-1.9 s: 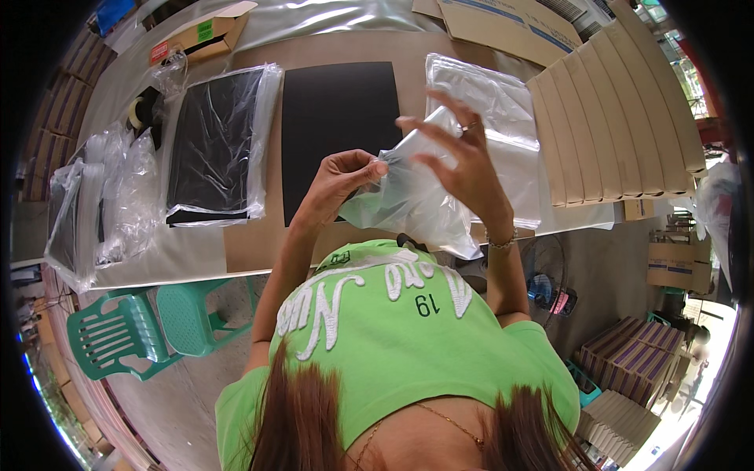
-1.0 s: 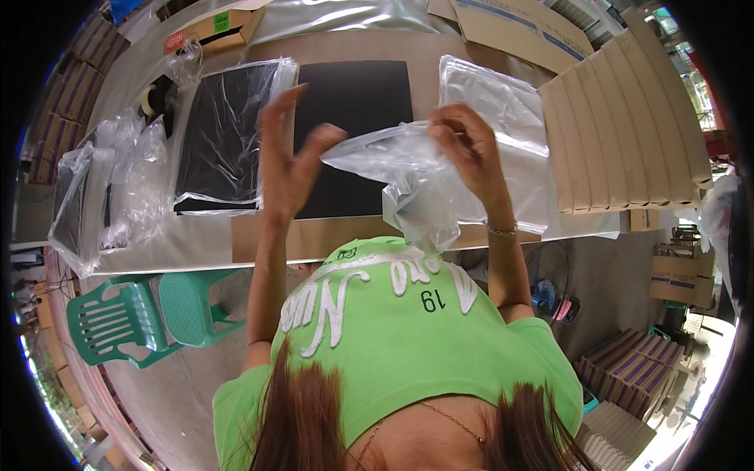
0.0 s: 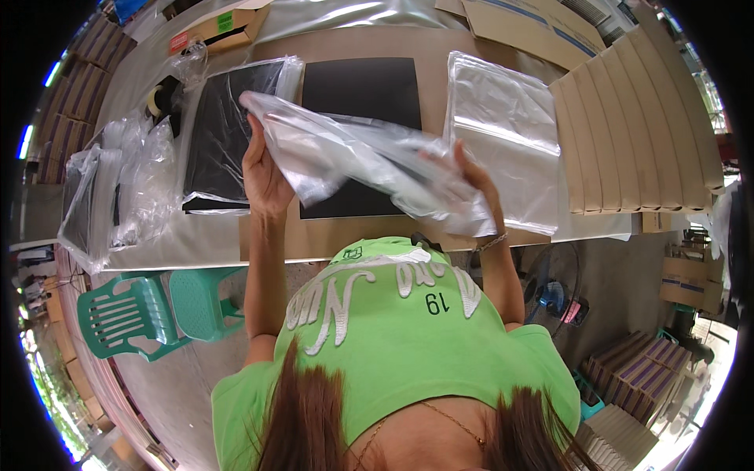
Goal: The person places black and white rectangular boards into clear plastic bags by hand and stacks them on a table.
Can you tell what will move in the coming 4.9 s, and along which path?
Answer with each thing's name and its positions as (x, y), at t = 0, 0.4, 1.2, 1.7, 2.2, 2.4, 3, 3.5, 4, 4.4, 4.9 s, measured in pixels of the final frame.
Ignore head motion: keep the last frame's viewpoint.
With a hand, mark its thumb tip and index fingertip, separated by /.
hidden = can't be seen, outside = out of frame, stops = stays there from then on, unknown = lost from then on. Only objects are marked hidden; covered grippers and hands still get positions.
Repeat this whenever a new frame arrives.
clear plastic bag: (371, 159) (395, 159) (371, 235) (366, 232) (364, 224) (366, 211) (346, 157) (368, 303) (368, 312) (391, 269) (376, 283)
black and white board: (360, 108) (360, 108) (360, 108) (348, 144) (352, 142) (351, 144) (502, 75) (352, 244) (367, 240) (391, 243) (342, 297)
left hand: (253, 130)/(281, 113) (277, 156)/(302, 153) (297, 252)/(297, 202) (295, 247)/(297, 208) (287, 236)/(290, 201) (273, 218)/(273, 193) (148, 197)/(135, 146) (175, 288)/(153, 266) (179, 309)/(196, 276) (183, 279)/(190, 232) (238, 270)/(235, 253)
right hand: (469, 145)/(424, 152) (540, 162)/(521, 175) (444, 224)/(443, 192) (437, 224)/(435, 188) (438, 217)/(428, 192) (468, 201)/(455, 178) (563, 139)/(580, 101) (590, 207)/(609, 162) (560, 257)/(562, 224) (576, 242)/(573, 201) (522, 248)/(510, 196)

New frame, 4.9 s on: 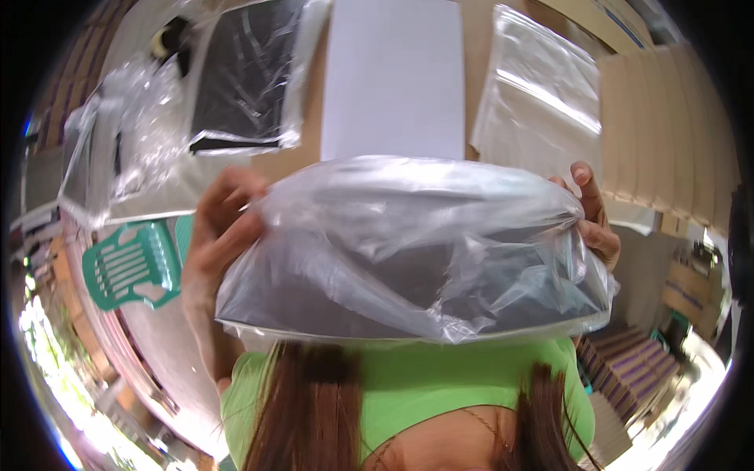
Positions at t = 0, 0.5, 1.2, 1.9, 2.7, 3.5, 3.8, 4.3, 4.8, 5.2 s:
clear plastic bag: (415, 241) (411, 263) (419, 264) (430, 260) (420, 261) (245, 81) (252, 72) stops
black and white board: (415, 273) (410, 268) (418, 264) (429, 261) (419, 261) (242, 88) (250, 78) stops
white board: (395, 80) (395, 80) (395, 80) (395, 80) (395, 80) (377, 67) (378, 64) (381, 65) (388, 67) (393, 75)
left hand: (253, 222)/(248, 200) (317, 197)/(325, 175) (323, 171)/(321, 168) (328, 169)/(329, 160) (335, 176)/(343, 168) (186, 138)/(188, 130) (218, 116)/(204, 106) (297, 92)/(278, 68) (355, 121)/(329, 82) (368, 171)/(355, 116)
right hand: (582, 226)/(573, 167) (532, 207)/(525, 164) (486, 180)/(488, 156) (478, 169)/(476, 155) (471, 178)/(464, 173) (435, 143)/(435, 133) (414, 160)/(415, 127) (422, 161)/(424, 127) (432, 169)/(426, 142) (471, 152)/(470, 138)

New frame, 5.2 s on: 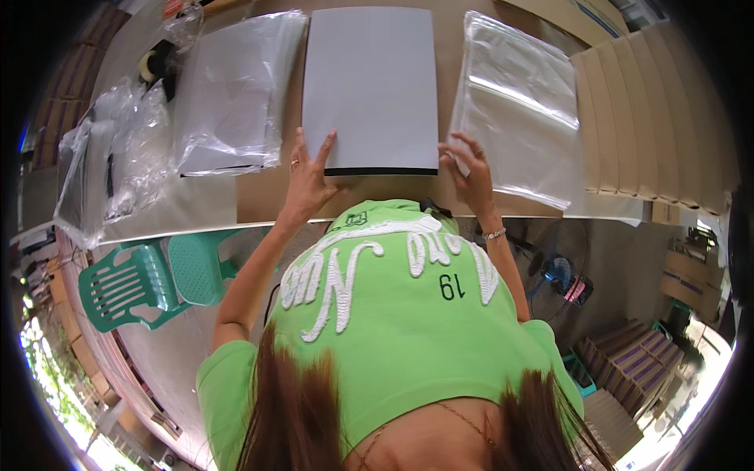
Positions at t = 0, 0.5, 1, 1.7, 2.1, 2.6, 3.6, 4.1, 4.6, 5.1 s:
clear plastic bag: hidden hidden (522, 113) (522, 113) (521, 111) (520, 113) (518, 116) (548, 97) (524, 104) (466, 109)
left hand: (348, 184)/(333, 131) (344, 179)/(336, 132) (353, 155)/(340, 113) (398, 162)/(401, 118) (398, 171)/(400, 128) (437, 163)/(439, 129) (490, 128)/(473, 132) (484, 122)/(470, 128) (440, 110)/(424, 117) (347, 172)/(329, 167)
right hand: (448, 160)/(446, 147) (503, 149)/(522, 138) (487, 134)/(498, 140) (504, 131)/(507, 141) (498, 123)/(502, 135) (496, 128)/(497, 142) (521, 106)/(521, 109) (653, 75)/(650, 76) (578, 151)/(584, 142) (482, 123)/(493, 110)

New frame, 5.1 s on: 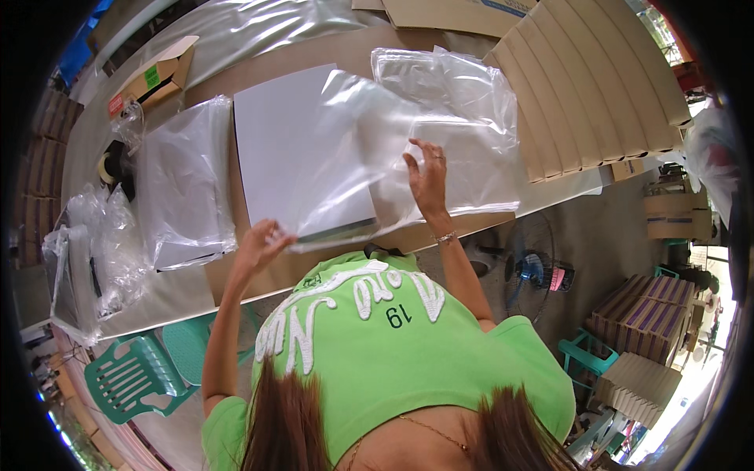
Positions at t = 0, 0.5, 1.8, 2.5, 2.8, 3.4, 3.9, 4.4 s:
clear plastic bag: (383, 153) (334, 199) (425, 133) (417, 137) (416, 141) (406, 145) (343, 246) (297, 239)
left hand: (294, 243)/(280, 242) (300, 174)/(289, 154) (335, 193)/(342, 175) (319, 169)/(336, 171) (343, 184)/(350, 185) (314, 183)/(325, 183) (303, 209)/(308, 204) (250, 193)/(268, 195)
right hand: (405, 158)/(412, 143) (363, 177)/(363, 159) (517, 78)/(513, 76) (510, 105)/(508, 103) (504, 104)/(501, 103) (501, 114)/(506, 111) (320, 208)/(295, 193) (305, 195)/(304, 181)

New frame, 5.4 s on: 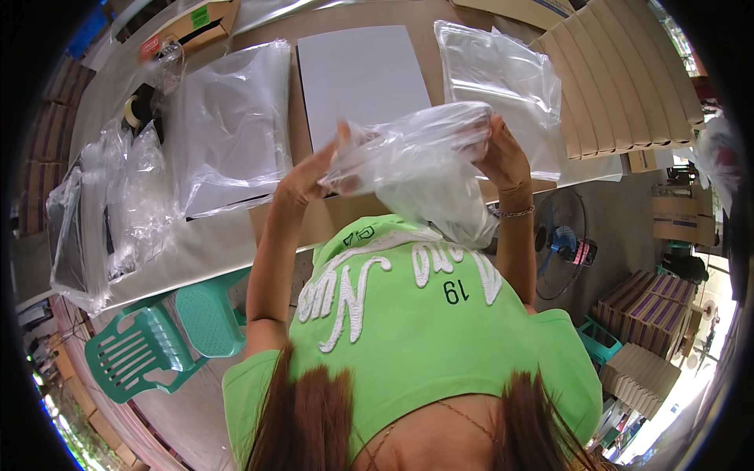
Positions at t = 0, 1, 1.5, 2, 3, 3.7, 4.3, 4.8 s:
white board: (364, 92) (364, 92) (364, 92) (364, 92) (368, 95) (363, 143) (357, 236) (399, 230)
clear plastic bag: (418, 162) (409, 114) (390, 130) (377, 177) (386, 170) (447, 49) (375, 299) (419, 283)
left hand: (354, 141)/(367, 146) (303, 138)/(332, 126) (249, 124)/(298, 114) (301, 192)/(298, 183) (296, 195)/(305, 163) (200, 133)/(159, 66) (247, 327)/(223, 272) (254, 313)/(259, 248)
right hand: (493, 122)/(473, 121) (496, 86)/(461, 79) (528, 147)/(480, 131) (447, 165)/(451, 162) (480, 148)/(468, 127) (641, 115)/(646, 93) (603, 217)/(600, 203) (574, 222)/(562, 194)

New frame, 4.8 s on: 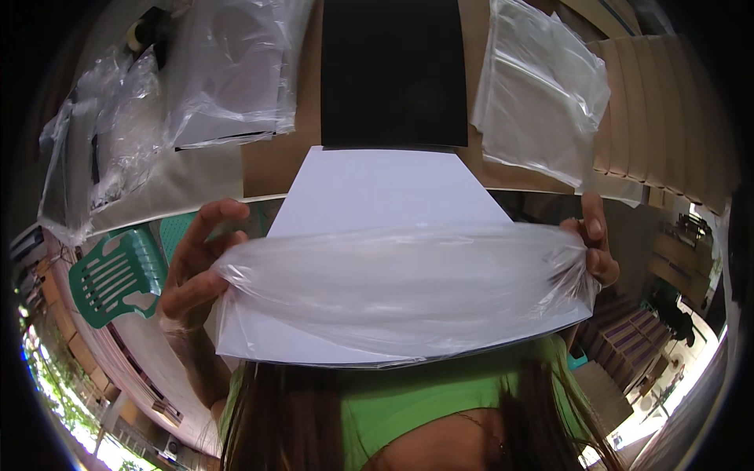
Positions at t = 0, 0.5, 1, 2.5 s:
white board: (395, 218) (408, 264) (398, 262) (394, 261)
clear plastic bag: (403, 288) (408, 279) (398, 270) (392, 267)
left hand: (215, 284)/(232, 203) (264, 201)/(275, 170) (279, 166)/(288, 154) (319, 180)/(324, 160)
right hand: (593, 260)/(589, 224) (503, 204)/(494, 170) (475, 163)/(475, 141) (450, 183)/(448, 159)

